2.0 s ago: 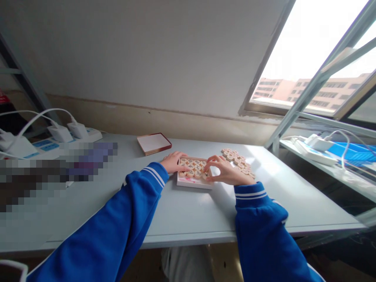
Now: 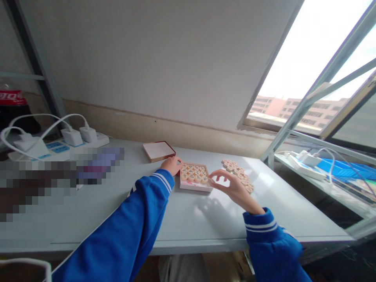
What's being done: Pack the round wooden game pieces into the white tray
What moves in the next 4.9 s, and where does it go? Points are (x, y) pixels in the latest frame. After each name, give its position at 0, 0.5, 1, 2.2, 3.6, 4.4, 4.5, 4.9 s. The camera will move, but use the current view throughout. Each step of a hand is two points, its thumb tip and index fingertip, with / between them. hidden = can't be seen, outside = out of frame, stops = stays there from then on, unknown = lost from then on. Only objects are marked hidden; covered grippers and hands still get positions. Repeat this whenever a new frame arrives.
round wooden game piece: (211, 182) (189, 181) (184, 182) stops
round wooden game piece: hidden hidden hidden (212, 178) (192, 183) stops
right hand: (210, 182)/(209, 179) (191, 180)/(191, 180) (210, 172)/(210, 175) (212, 182)/(212, 177) (230, 170)/(229, 167) (203, 186)/(202, 178) (203, 186)/(203, 179) (204, 183)/(205, 185)

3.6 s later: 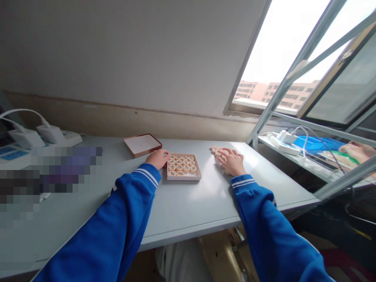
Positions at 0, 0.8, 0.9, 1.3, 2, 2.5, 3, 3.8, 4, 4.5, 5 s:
round wooden game piece: hidden hidden hidden hidden hidden (203, 164) (195, 172) stops
round wooden game piece: hidden hidden hidden hidden hidden hidden hidden (228, 171) (221, 169) (173, 154) (171, 157)
right hand: (218, 156)/(217, 153) (190, 175)/(189, 168) (190, 175)/(190, 168) (191, 172)/(193, 174) (212, 156)/(209, 150) (202, 166)/(200, 163) (197, 175)/(195, 172) (226, 172)/(225, 170) (220, 169)/(219, 168) (172, 156)/(170, 150) (210, 151)/(211, 147)

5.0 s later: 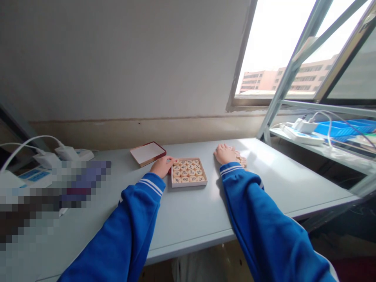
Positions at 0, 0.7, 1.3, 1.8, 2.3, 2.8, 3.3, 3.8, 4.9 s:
round wooden game piece: hidden (193, 155) (184, 161) stops
round wooden game piece: (218, 149) (218, 149) (218, 149) (218, 149) (218, 149) (213, 151) (190, 158) stops
right hand: (216, 152)/(217, 148) (193, 156)/(191, 154) (184, 162)/(182, 160) (186, 162)/(183, 160) (189, 158)/(185, 155) (213, 150)/(210, 150) (189, 158)/(191, 156) (192, 163)/(192, 158) (221, 150)/(219, 147)

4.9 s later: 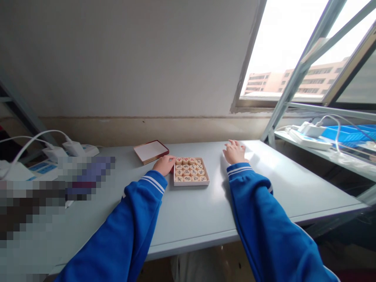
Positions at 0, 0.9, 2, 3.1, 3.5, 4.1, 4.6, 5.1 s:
round wooden game piece: hidden hidden hidden (190, 158) (180, 165) stops
round wooden game piece: hidden hidden hidden hidden hidden (223, 157) (213, 156) (193, 161)
left hand: (175, 159)/(176, 159) (175, 159)/(176, 159) (175, 159)/(176, 159) (178, 156)/(171, 171) (183, 165)/(179, 167) (182, 164)/(178, 165) (184, 165)/(179, 166) (182, 161)/(177, 168)
right hand: (224, 150)/(222, 148) (199, 162)/(198, 157) (228, 150)/(229, 150) (188, 161)/(188, 158) (198, 154)/(197, 150) (223, 156)/(223, 154) (213, 157)/(210, 154) (193, 162)/(190, 159)

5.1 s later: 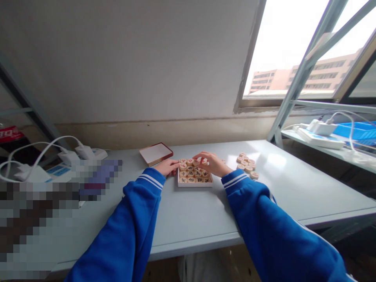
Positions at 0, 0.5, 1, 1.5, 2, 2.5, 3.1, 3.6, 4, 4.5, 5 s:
round wooden game piece: (223, 161) (223, 161) (224, 162) (203, 163) (203, 164) (199, 164) stops
round wooden game piece: hidden hidden hidden hidden hidden hidden hidden (210, 156) (205, 165) stops
left hand: (185, 163)/(181, 170) (186, 165)/(184, 167) (184, 163)/(182, 167) (183, 166)/(182, 167) (183, 165)/(182, 167) (182, 165)/(181, 164) (181, 165)/(180, 162) (180, 165)/(176, 156) (180, 165)/(177, 154) (179, 165)/(178, 163) (180, 165)/(174, 174)
right hand: (196, 164)/(194, 160) (192, 168)/(189, 166) (220, 160)/(222, 158) (200, 168)/(199, 163) (201, 168)/(200, 161) (200, 168)/(198, 163) (240, 158)/(239, 157) (213, 158)/(210, 155) (205, 169)/(203, 165) (208, 165)/(206, 162) (237, 156)/(235, 157)

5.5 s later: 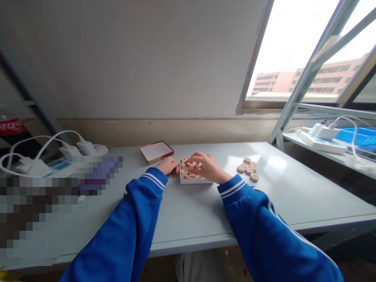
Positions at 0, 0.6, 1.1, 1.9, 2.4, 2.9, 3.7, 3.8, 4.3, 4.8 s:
round wooden game piece: hidden hidden (222, 162) (197, 166) (194, 168) stops
round wooden game piece: hidden hidden hidden (240, 168) (240, 168) (240, 168) (240, 169) (240, 169) (203, 167) (201, 169)
left hand: (180, 162)/(176, 173) (188, 168)/(177, 176) (188, 167)/(174, 175) (181, 171)/(175, 178) (181, 171)/(175, 176) (182, 170)/(176, 176) (185, 172)/(174, 175) stops
right hand: (189, 168)/(187, 163) (236, 157)/(237, 156) (227, 161)/(222, 161) (196, 170)/(193, 166) (196, 171)/(194, 166) (198, 170)/(195, 167) (240, 168)/(235, 165) (240, 167)/(236, 164) (202, 170)/(199, 166) (202, 170)/(199, 166)

